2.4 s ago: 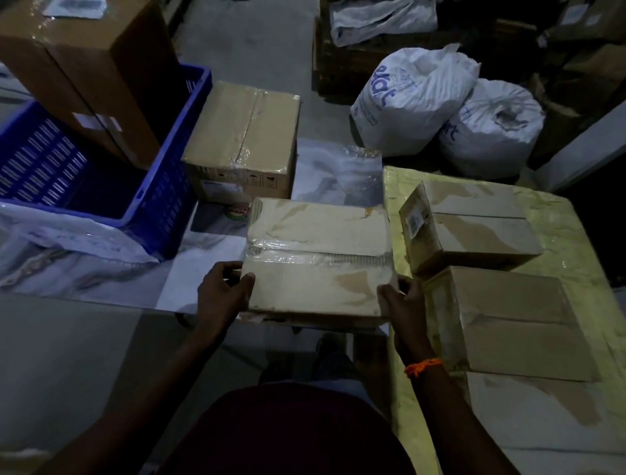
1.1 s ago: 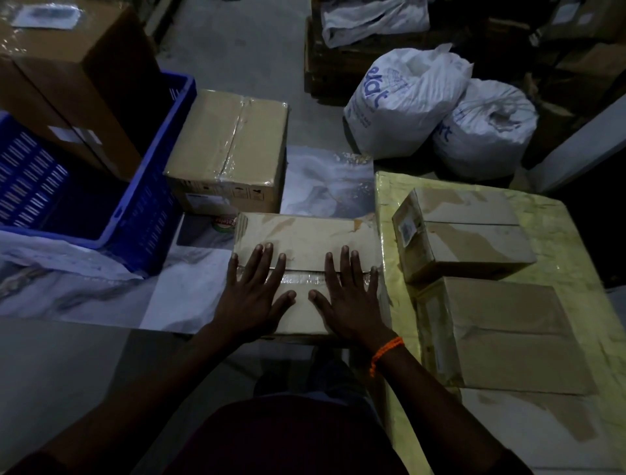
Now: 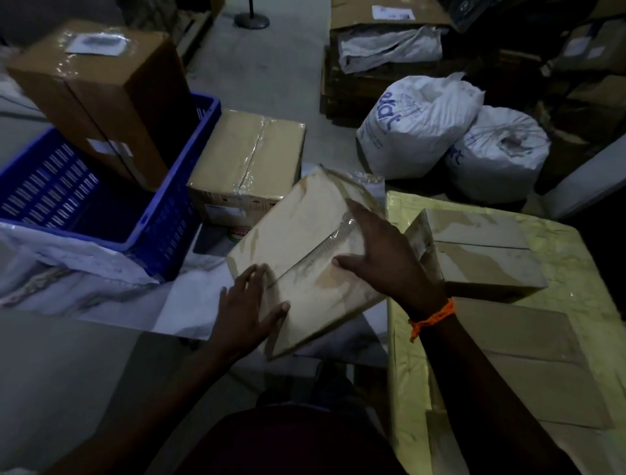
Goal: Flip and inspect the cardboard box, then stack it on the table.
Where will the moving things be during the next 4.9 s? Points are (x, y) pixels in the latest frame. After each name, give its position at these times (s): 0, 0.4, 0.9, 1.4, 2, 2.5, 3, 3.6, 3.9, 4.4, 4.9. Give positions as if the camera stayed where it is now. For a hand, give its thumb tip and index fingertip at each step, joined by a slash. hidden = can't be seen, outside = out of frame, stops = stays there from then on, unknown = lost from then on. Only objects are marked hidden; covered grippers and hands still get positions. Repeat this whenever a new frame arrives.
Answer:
cardboard box with brown tape and barcode labels: (311, 260) (285, 271) (301, 261) (305, 265) (303, 269) (312, 271) (354, 315) (339, 326) (337, 326) (373, 250) (370, 257)
left hand: (285, 302)/(260, 264) (262, 275)/(229, 204) (283, 295)/(279, 263) (291, 270)/(280, 252) (290, 310)/(277, 253) (271, 259)/(265, 230) (276, 264)/(290, 273) (289, 320)/(279, 312) (303, 284)/(286, 267) (314, 224)/(301, 226) (322, 255)/(301, 246)
right hand: (335, 259)/(350, 198) (295, 297)/(261, 236) (305, 288)/(297, 259) (304, 262)/(309, 235) (316, 306)/(327, 254) (355, 258)/(364, 239) (431, 294)/(411, 291) (381, 319)/(389, 302) (370, 281)/(375, 268) (430, 235)/(440, 226) (419, 263)/(434, 247)

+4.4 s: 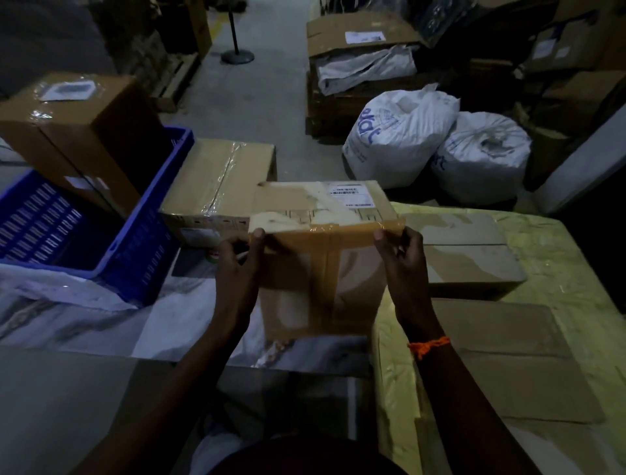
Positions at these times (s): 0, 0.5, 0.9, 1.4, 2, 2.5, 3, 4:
cardboard box with brown tape and barcode labels: (323, 255) (321, 263) (322, 258) (318, 259) (324, 261) (340, 251) (331, 281) (272, 145)
left hand: (260, 234)/(254, 239) (270, 263)/(255, 257) (303, 247)/(303, 228) (304, 259)/(298, 236) (297, 267)/(264, 225) (306, 282)/(275, 238) (286, 324)/(271, 301) (216, 182)/(204, 158)
right hand: (375, 235)/(390, 227) (368, 264)/(387, 248) (317, 241)/(324, 214) (328, 248)/(332, 226) (351, 260)/(381, 226) (374, 291)/(401, 252) (366, 340)/(390, 306) (316, 200)/(342, 180)

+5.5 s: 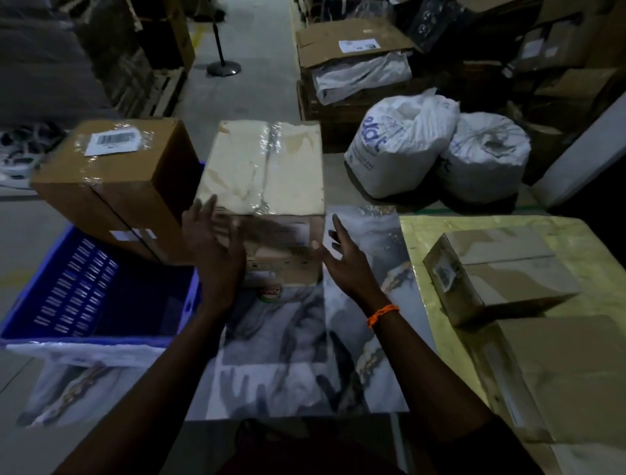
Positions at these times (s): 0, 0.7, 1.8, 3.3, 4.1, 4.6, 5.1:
cardboard box with brown tape and barcode labels: (264, 186) (271, 198) stops
PICO cardboard box with torn patches: hidden outside outside (447, 429) (585, 439) (559, 426) (528, 414)
left hand: (234, 223)/(215, 203) (562, 438)/(562, 425) outside (361, 422)/(337, 395) (395, 334)/(357, 312) (373, 333)/(361, 333) (375, 340)/(357, 331)
right hand: (315, 244)/(335, 215) outside outside (444, 421)/(457, 376) (479, 315)/(496, 294) (509, 342)/(504, 326) (513, 339)/(494, 324)

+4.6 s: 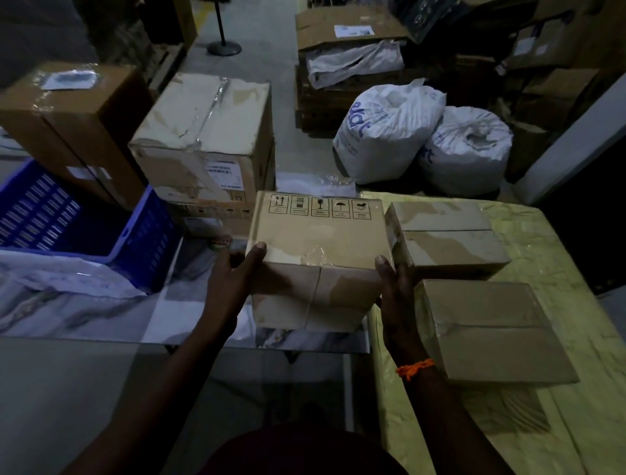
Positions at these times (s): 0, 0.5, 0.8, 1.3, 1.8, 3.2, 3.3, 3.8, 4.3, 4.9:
PICO cardboard box with torn patches: (318, 257) (316, 260) (316, 261) (327, 266) (321, 289) (330, 241) (329, 244) (300, 246) (263, 249) (250, 259)
left hand: (262, 243)/(261, 251) (262, 248)/(259, 250) (278, 229)/(277, 224) (257, 226)/(274, 229) (266, 310)/(263, 303) (273, 241)/(270, 234) (264, 252)/(271, 252) unknown
right hand: (378, 258)/(382, 249) (383, 258)/(383, 254) (362, 234)/(361, 227) (400, 250)/(392, 246) (383, 307)/(376, 304) (389, 240)/(387, 237) (394, 247)/(391, 247) unknown

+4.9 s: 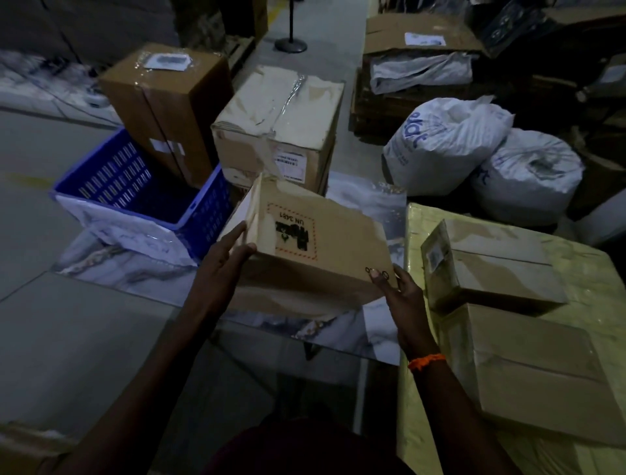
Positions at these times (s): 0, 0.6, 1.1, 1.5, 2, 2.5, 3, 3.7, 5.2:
PICO cardboard box with torn patches: (308, 250) (339, 278) (350, 269) (350, 293) (341, 303) (342, 302) (363, 261) (360, 267) (359, 267)
left hand: (255, 240)/(246, 219) (263, 280)/(265, 271) (290, 260)/(291, 239) (287, 266)/(283, 265) (276, 312)/(266, 309) (306, 272)/(294, 262) (299, 231)/(293, 236) (307, 267)/(297, 240) (325, 236)/(300, 223)
right hand: (373, 273)/(380, 265) (399, 296)/(417, 282) (398, 255)/(410, 248) (427, 288)/(425, 288) (404, 326)/(413, 326) (393, 282)/(398, 280) (444, 261)/(432, 264) (413, 283)/(437, 270) (407, 247)/(415, 250)

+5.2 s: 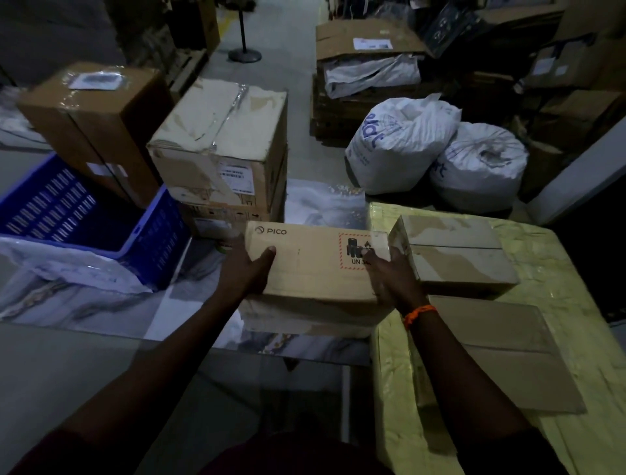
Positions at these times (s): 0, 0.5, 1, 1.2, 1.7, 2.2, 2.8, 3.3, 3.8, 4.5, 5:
PICO cardboard box with torn patches: (316, 274) (311, 293) (310, 304) (308, 305) (310, 302) (309, 303) (309, 305) (314, 288) (317, 284) stops
left hand: (276, 247)/(253, 236) (246, 259)/(246, 258) (247, 321)/(234, 313) (246, 329)/(231, 317) (294, 299)/(290, 276) (286, 316)/(277, 285) (269, 281)/(255, 271) (253, 252)/(240, 251) (247, 293)/(238, 290) (305, 285)/(306, 264) (291, 286)/(282, 251)
right hand: (360, 249)/(370, 251) (383, 266)/(380, 273) (370, 324)/(381, 313) (365, 326)/(381, 317) (311, 293)/(327, 270) (313, 317)/(333, 282) (350, 279)/(369, 268) (379, 257)/(388, 256) (381, 298)/(395, 292) (314, 281)/(315, 260) (336, 286)/(352, 252)

